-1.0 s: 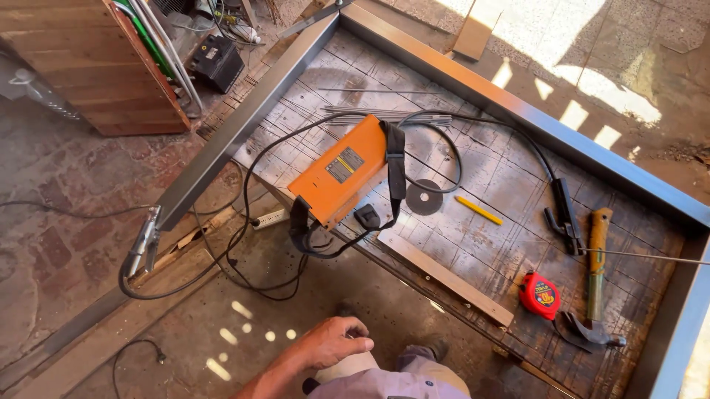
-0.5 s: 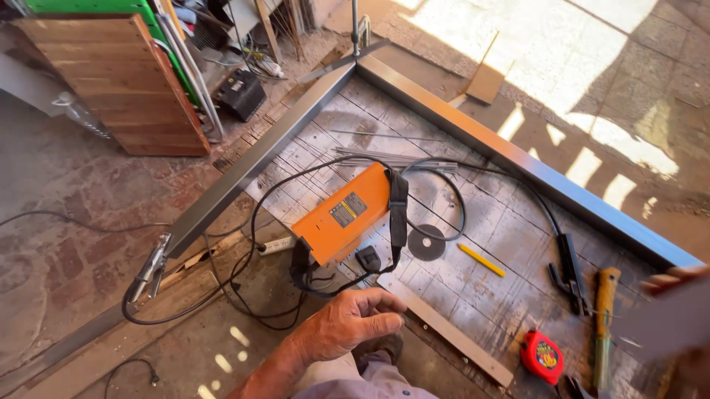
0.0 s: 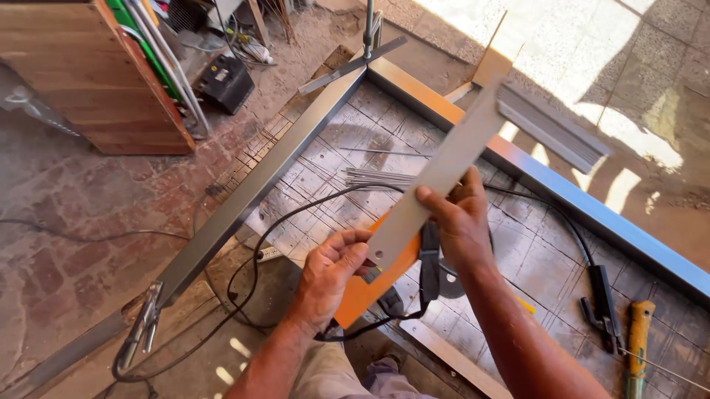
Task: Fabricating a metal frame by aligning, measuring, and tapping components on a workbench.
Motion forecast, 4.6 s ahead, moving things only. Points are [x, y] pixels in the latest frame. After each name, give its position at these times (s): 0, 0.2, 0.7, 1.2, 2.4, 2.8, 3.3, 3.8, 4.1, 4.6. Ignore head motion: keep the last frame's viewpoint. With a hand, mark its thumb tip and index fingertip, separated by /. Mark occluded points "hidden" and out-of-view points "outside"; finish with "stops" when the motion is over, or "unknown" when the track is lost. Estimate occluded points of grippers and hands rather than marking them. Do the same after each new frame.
metal try square: [460, 155] [393, 141] [360, 136] [358, 130] [358, 130] [358, 130] [358, 131] [359, 129] [358, 131] [351, 133]
left hand: [368, 249]/[371, 236] [330, 210]/[331, 204] [302, 169]/[282, 133] [305, 171]/[286, 129] [303, 167]/[286, 129] [299, 166]/[282, 127] [292, 176]/[277, 139] [293, 175]/[277, 138] [291, 174]/[277, 138] [290, 176]/[278, 144]
right hand: [425, 190]/[442, 173] [370, 151]/[380, 140] [344, 127]/[353, 125] [342, 119]/[351, 117] [341, 117]/[350, 115] [342, 117]/[351, 115] [343, 117]/[352, 115] [342, 117]/[351, 113] [342, 118]/[352, 116] [354, 121]/[363, 126]

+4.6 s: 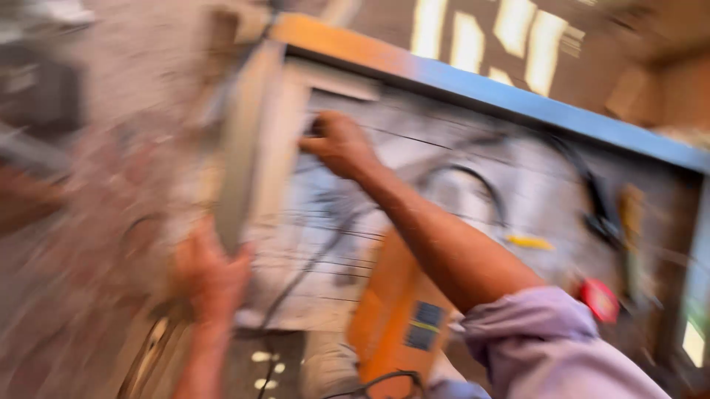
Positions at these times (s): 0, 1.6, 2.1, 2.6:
metal try square: [284, 135] [270, 126] stops
claw hammer with yellow handle: [632, 249] hidden hidden outside
left hand: [247, 246]/[207, 218] outside outside outside

